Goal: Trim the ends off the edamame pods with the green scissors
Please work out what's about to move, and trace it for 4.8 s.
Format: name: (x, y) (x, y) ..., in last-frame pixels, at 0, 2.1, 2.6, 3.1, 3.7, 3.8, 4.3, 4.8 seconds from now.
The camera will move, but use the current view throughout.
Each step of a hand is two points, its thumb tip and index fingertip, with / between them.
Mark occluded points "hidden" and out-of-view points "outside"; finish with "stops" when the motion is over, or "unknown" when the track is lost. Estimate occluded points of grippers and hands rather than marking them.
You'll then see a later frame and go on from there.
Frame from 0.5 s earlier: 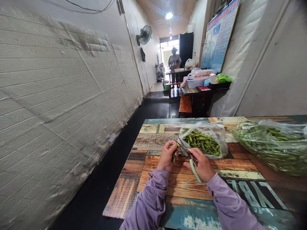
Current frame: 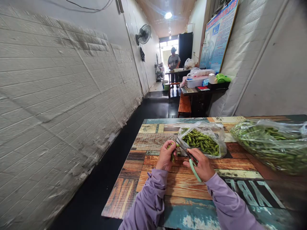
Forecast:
green-handled scissors: (190, 158) hidden (206, 151) (206, 151) (203, 151) (202, 152) (190, 161) (190, 163)
handful of edamame pods: (172, 154) hidden hidden (151, 148) stops
left hand: (176, 144)/(174, 145) (188, 148)/(190, 145) (166, 146)/(166, 148) (169, 147)/(169, 145) (181, 150)/(178, 150) (180, 149)/(176, 149) (179, 149)/(180, 147) (181, 151)/(179, 150)

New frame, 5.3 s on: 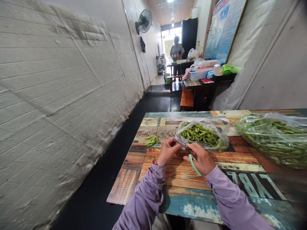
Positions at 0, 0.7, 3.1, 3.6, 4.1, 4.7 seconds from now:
green-handled scissors: (189, 155) (191, 153) (202, 145) (200, 146) (199, 147) (194, 149)
left hand: (183, 145)/(181, 145) (176, 139)/(173, 140) (183, 143)/(178, 143) (180, 140)/(181, 141) (180, 141)/(178, 139) (176, 138)/(175, 136)
right hand: (186, 156)/(184, 146) (188, 155)/(186, 144) (196, 143)/(197, 137) unknown

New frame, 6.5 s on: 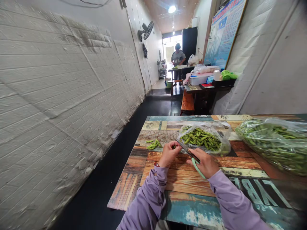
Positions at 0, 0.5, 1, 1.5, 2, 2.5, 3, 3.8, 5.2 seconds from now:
green-handled scissors: (192, 157) (192, 156) (192, 155) (192, 155) (192, 156) (196, 152) (203, 150) (199, 153) (190, 158)
left hand: (183, 147)/(181, 149) (182, 146)/(180, 144) (183, 147)/(181, 146) (183, 147)/(181, 145) (183, 146)/(180, 146) (175, 142)/(176, 142) (189, 140)/(188, 140) (179, 147)/(178, 143) (182, 149)/(180, 150)
right hand: (188, 161)/(187, 151) (188, 160)/(187, 148) (187, 160)/(187, 149) (188, 160)/(187, 148) (188, 160)/(186, 149) (192, 154)/(192, 144) (197, 148)/(198, 141) (192, 153)/(192, 145) (186, 162)/(185, 151)

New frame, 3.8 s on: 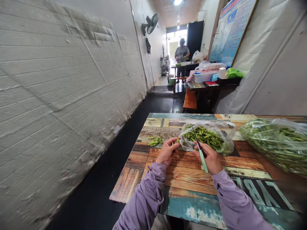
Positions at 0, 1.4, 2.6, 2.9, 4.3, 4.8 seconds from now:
green-handled scissors: (201, 151) (191, 156) stops
left hand: (181, 144)/(180, 140) (184, 146)/(182, 148) (182, 145)/(181, 143) (183, 146)/(181, 144) stops
right hand: (194, 151)/(194, 143) (188, 159)/(186, 148) stops

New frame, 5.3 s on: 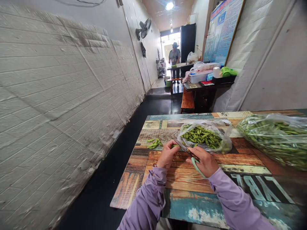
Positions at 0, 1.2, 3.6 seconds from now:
green-handled scissors: (192, 156) (203, 148) (205, 147)
handful of edamame pods: (155, 143) (155, 143) (149, 137)
left hand: (181, 148)/(179, 148) (183, 145)/(184, 146) (157, 138)/(157, 135)
right hand: (188, 160)/(186, 149) (198, 146)/(198, 138) (198, 147)/(200, 140)

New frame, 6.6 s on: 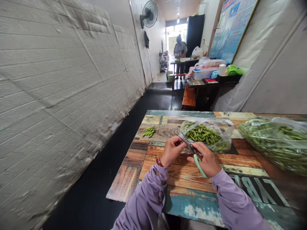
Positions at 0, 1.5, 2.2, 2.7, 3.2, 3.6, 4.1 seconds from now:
green-handled scissors: (194, 153) (195, 153) (195, 152) (202, 149) (210, 146) (216, 144) (217, 142)
left hand: (188, 144)/(186, 145) (185, 141)/(182, 141) (184, 140)/(180, 140) (188, 139)/(188, 142) (188, 145)/(188, 146) (202, 145)/(200, 146) (196, 137)/(197, 133)

